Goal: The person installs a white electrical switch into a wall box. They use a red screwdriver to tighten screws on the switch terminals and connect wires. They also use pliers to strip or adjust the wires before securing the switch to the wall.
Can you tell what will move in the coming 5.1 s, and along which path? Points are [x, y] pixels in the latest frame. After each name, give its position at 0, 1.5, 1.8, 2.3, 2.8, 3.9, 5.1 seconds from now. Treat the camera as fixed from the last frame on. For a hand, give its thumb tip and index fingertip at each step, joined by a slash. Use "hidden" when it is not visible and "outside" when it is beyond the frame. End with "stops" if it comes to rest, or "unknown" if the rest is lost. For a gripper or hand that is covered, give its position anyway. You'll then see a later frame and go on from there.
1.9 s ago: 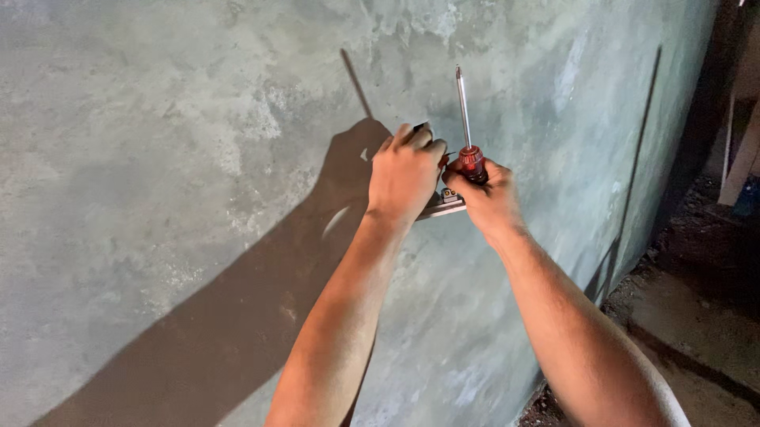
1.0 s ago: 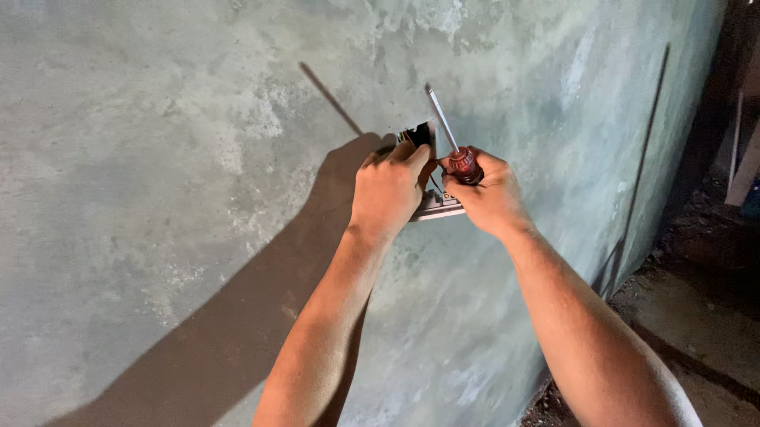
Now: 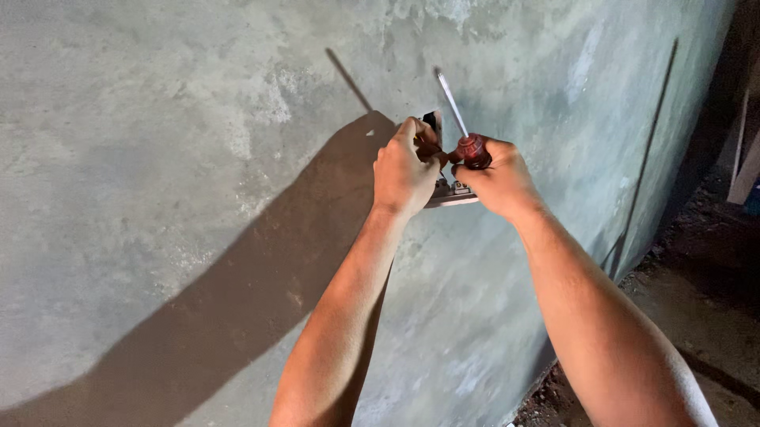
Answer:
red and black screwdriver: [470, 145] [472, 152] [472, 149] [459, 148] [448, 147] [444, 147] [485, 114]
white electrical switch: [451, 193] [454, 195] [452, 197] [441, 199] [435, 195] [434, 195] hidden
left hand: [436, 157]/[429, 143] [433, 172]/[436, 154] [428, 164]/[431, 151] [424, 168]/[432, 156] [416, 167]/[423, 164] [415, 165]/[415, 177] [441, 151]/[432, 123]
right hand: [459, 171]/[455, 159] [453, 170]/[461, 175] [452, 165]/[457, 168] [446, 176]/[447, 167] [439, 173]/[436, 156] [432, 174]/[433, 162] [472, 131]/[485, 120]

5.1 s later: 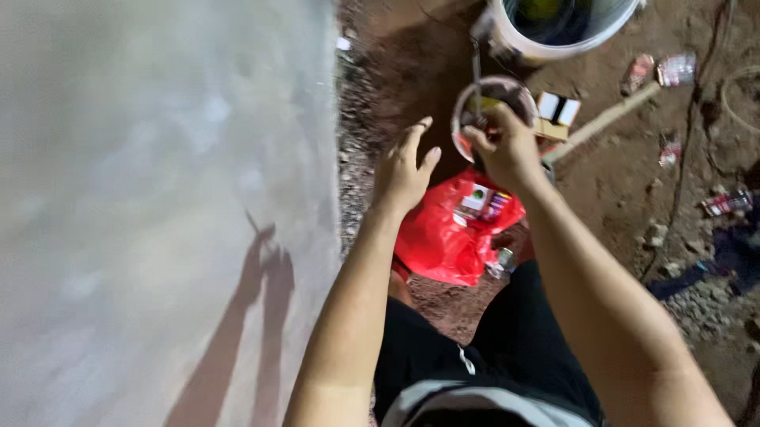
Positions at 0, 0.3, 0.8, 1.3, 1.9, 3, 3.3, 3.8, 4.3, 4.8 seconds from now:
red and black screwdriver: [479, 113] [431, 212] [447, 181] hidden hidden hidden hidden hidden hidden hidden
orange-handled pliers: hidden [519, 123] [519, 123] [589, 158] [577, 327] [649, 176] [666, 171] hidden hidden [741, 80]
white electrical switch: hidden hidden hidden hidden hidden [443, 165] [443, 165] [466, 185] [481, 179] [495, 162]
bunch of colored wires: hidden hidden hidden hidden hidden [427, 133] [431, 150] [448, 165] [459, 159] [466, 153]
left hand: [435, 151]/[426, 122] [427, 232]/[429, 198] [422, 232]/[421, 219] [445, 297]/[448, 279] [454, 369]/[453, 359] [435, 120]/[412, 111] [445, 137]/[422, 121] [456, 165]/[443, 159] [450, 141]/[444, 131] [462, 156]/[446, 143]
right hand: [466, 130]/[478, 119] [424, 215]/[428, 201] [443, 189]/[446, 174] [555, 177]/[553, 159] [576, 340]/[587, 337] [473, 229]/[455, 240] [468, 229]/[452, 235] [467, 182]/[475, 193] [482, 180]/[486, 188] [488, 168]/[510, 177]

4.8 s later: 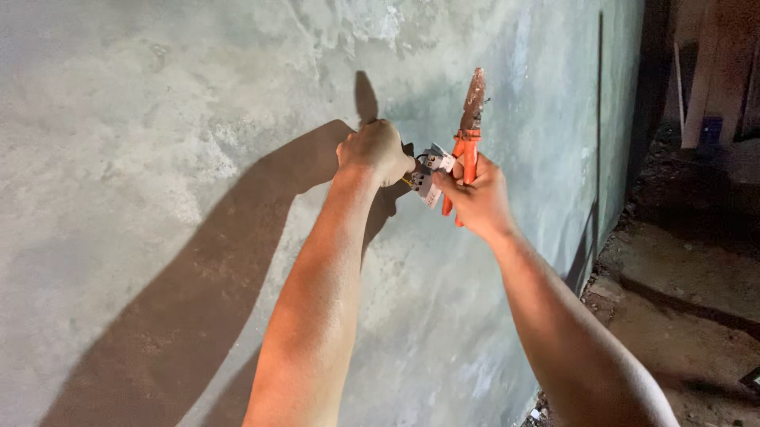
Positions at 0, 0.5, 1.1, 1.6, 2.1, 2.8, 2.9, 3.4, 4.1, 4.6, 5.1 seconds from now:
orange-handled pliers: [468, 142] [461, 143] [455, 133] [426, 225] [417, 226] [412, 225] [412, 224] [404, 227] [414, 225] [412, 223] [402, 229]
bunch of colored wires: [413, 165] [407, 167] [407, 159] [416, 152] [410, 154] [410, 153] [409, 154] [411, 147] [408, 150] stops
left hand: [409, 169]/[393, 159] [402, 167]/[398, 164] [401, 157]/[400, 161] [415, 153]/[405, 155] [408, 152]/[402, 157] [410, 153]/[403, 162] [411, 153]/[403, 160] [410, 147]/[402, 156] [407, 150]/[402, 160] stops
right hand: [437, 176]/[458, 181] [433, 180]/[452, 181] [434, 170]/[450, 173] [428, 258]/[416, 252] [416, 257]/[409, 255] [416, 255]/[409, 248] [417, 257]/[411, 255] [420, 245]/[408, 250] [418, 264]/[418, 234] [417, 263]/[426, 242] [407, 265]/[396, 264]

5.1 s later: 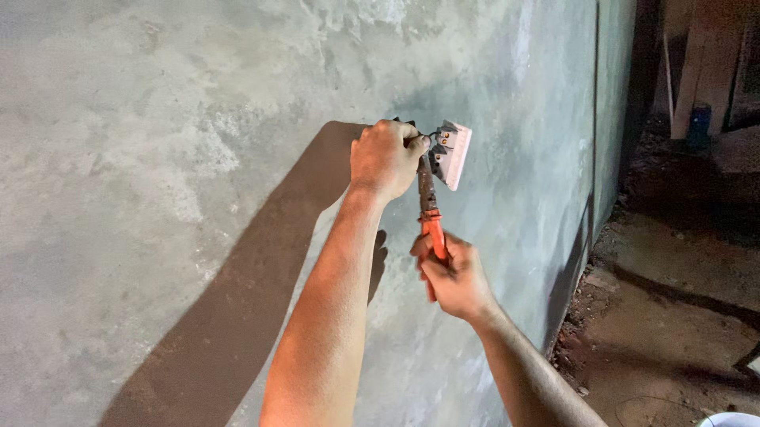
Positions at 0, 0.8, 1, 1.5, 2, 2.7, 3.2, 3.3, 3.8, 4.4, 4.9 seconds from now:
orange-handled pliers: [431, 221] [434, 222] [433, 221] [430, 218] [425, 225] [432, 223] [430, 223] [431, 222] [430, 233] [471, 181] [459, 231]
white electrical switch: [451, 154] [451, 156] [450, 156] [446, 155] [451, 155] [449, 157] [449, 159] [450, 161] [447, 166] [441, 170] [441, 168]
bunch of colored wires: [427, 139] [426, 139] [426, 138] [424, 140] [428, 139] [425, 139] [426, 144] [428, 143] [424, 148] stops
left hand: [426, 138]/[421, 147] [427, 138]/[418, 148] [426, 138]/[418, 151] [423, 137]/[415, 150] [425, 138]/[420, 147] [422, 138]/[416, 149] [425, 138]/[418, 148] [426, 139]/[418, 151] [425, 145]/[417, 152] [427, 154]/[412, 162] [418, 149]/[413, 150]
right hand: [429, 259]/[418, 258] [431, 263]/[429, 235] [429, 262]/[429, 236] [428, 258]/[427, 233] [425, 266]/[408, 248] [435, 261]/[416, 247] [423, 253]/[417, 248] [416, 257]/[419, 258] [422, 264]/[415, 256] [438, 198]/[439, 198] [439, 252]/[440, 243]

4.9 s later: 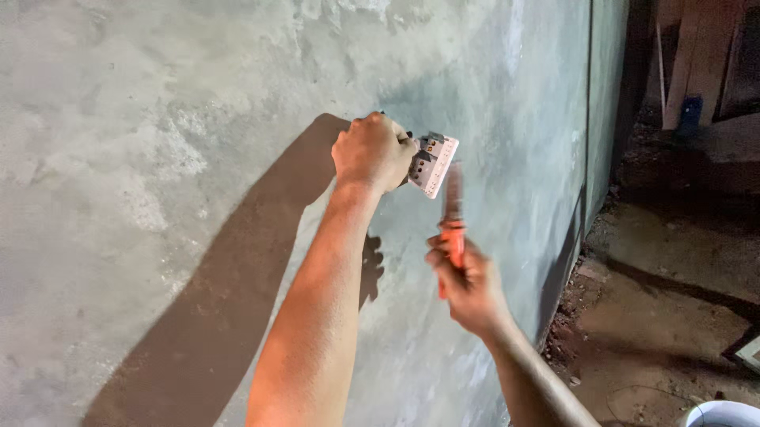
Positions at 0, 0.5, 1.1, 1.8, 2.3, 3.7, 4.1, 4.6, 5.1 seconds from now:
orange-handled pliers: [452, 230] [424, 225] [418, 225] [427, 221] [422, 220] [416, 227] [411, 229] [473, 240] [480, 241]
bunch of colored wires: [414, 145] [417, 143] [412, 145] [414, 141] [406, 142] [401, 147] [399, 148] [389, 157] [384, 152]
left hand: [410, 144]/[404, 145] [416, 141]/[409, 147] [417, 140]/[409, 152] [417, 135]/[409, 146] [416, 138]/[408, 154] [413, 140]/[405, 152] [411, 142]/[406, 152] [403, 146]/[395, 156] [395, 168]/[392, 176]
right hand: [432, 252]/[433, 242] [412, 251]/[410, 245] [408, 244]/[403, 258] [420, 262]/[416, 238] [419, 261]/[414, 243] [415, 262]/[396, 252] [414, 271]/[404, 265] [457, 271]/[442, 261] [464, 267]/[450, 257]

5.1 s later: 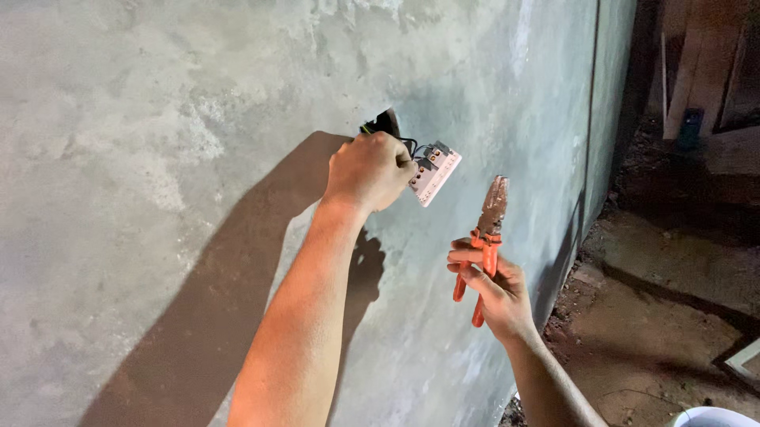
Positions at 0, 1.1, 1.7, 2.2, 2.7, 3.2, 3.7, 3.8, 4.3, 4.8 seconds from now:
red and black screwdriver: hidden hidden hidden [493, 271] [529, 357] [617, 183] [510, 193] [495, 196] [468, 198] [480, 192]
orange-handled pliers: [484, 244] [486, 193] [475, 196] [471, 224] hidden hidden hidden hidden hidden hidden
white electrical switch: [433, 172] hidden hidden hidden [226, 124] [226, 124] [441, 162] stops
bunch of colored wires: [405, 146] hidden hidden hidden [377, 190] stops
left hand: [407, 166]/[403, 174] [479, 191]/[476, 192] [428, 254]/[418, 242] [418, 283]/[416, 289] [482, 361]/[494, 362] [475, 210]/[425, 180] [431, 178]/[422, 167] [428, 180]/[420, 171] [429, 177]/[413, 164] [429, 179]/[408, 166]
right hand: [467, 269]/[454, 258] [492, 221]/[492, 197] [474, 222]/[482, 204] [480, 266]/[487, 246] [572, 350]/[564, 331] [664, 211]/[728, 183] [529, 207]/[567, 183] [515, 208]/[549, 187] [490, 216]/[501, 194] [500, 227]/[498, 184]

